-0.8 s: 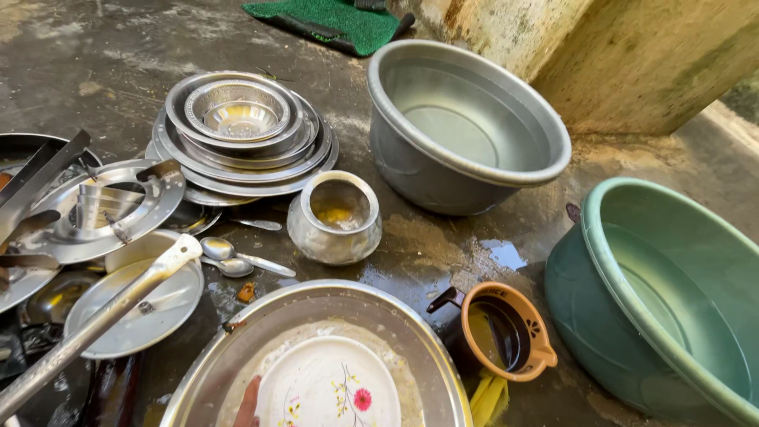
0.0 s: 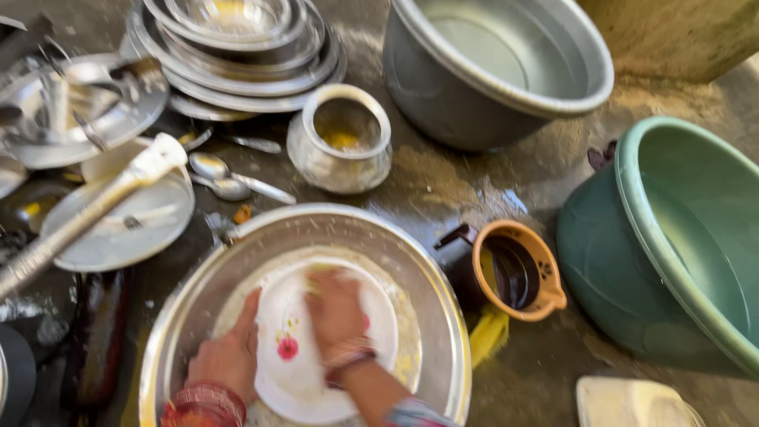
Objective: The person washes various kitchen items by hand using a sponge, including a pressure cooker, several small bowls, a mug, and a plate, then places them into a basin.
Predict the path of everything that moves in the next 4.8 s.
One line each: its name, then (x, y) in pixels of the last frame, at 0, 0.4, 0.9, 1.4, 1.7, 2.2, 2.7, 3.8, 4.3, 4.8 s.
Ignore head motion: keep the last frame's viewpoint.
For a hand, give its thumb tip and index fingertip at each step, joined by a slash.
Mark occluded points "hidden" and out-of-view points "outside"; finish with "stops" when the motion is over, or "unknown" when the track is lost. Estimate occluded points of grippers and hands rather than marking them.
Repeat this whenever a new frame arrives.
white plate with pink flowers: (323, 342) (316, 338) (319, 336) (320, 336) (322, 336) (323, 334) (328, 328) (227, 361) (251, 351) (262, 345)
yellow-green sponge: (318, 280) (363, 322) (356, 336) (351, 340) (270, 338) (264, 334) (270, 325) (377, 291) (244, 360) (267, 370)
left hand: (256, 330)/(256, 290) (257, 335)/(260, 293) (254, 336)/(257, 299) (255, 335)/(258, 296) (253, 335)/(259, 294) (257, 331)/(259, 295) (257, 330)/(256, 292) (217, 338)/(204, 321) (182, 305)/(217, 299) (188, 298)/(236, 294)
right hand: (312, 306)/(311, 285) (356, 331)/(355, 319) (360, 344)/(350, 330) (344, 347)/(339, 336) (288, 356)/(278, 342) (286, 343)/(280, 330) (287, 335)/(283, 321) (325, 314)/(358, 278) (237, 358)/(241, 315) (249, 383)/(262, 335)

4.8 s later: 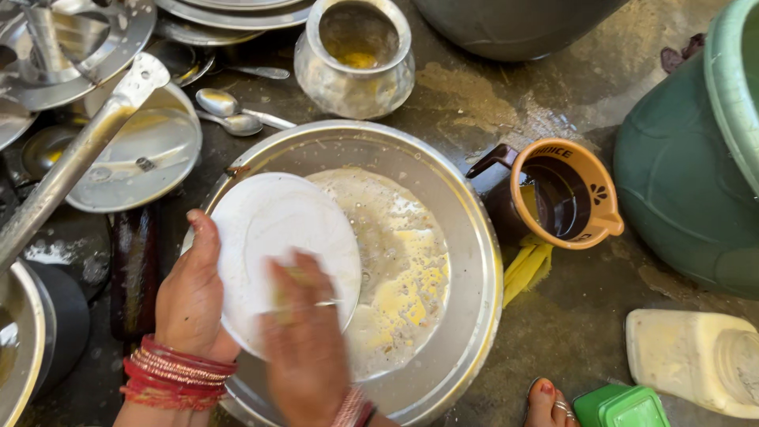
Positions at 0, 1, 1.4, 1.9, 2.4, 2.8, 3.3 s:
white plate with pink flowers: (282, 263) (349, 263) (338, 260) (335, 274) (332, 264) (250, 238) outside
yellow-green sponge: (288, 288) (396, 157) hidden hidden hidden hidden hidden
left hand: (193, 214)/(252, 213) (386, 335)/(396, 287) (280, 269)/(256, 230) (264, 269)/(258, 227) (263, 259)/(245, 250) (175, 204)/(139, 165) outside
right hand: (270, 300)/(280, 253) (384, 171)/(371, 159) (352, 292)/(336, 254) (347, 307)/(341, 259) (371, 247)/(365, 196) (335, 256)/(361, 214) (53, 63)/(66, 69)

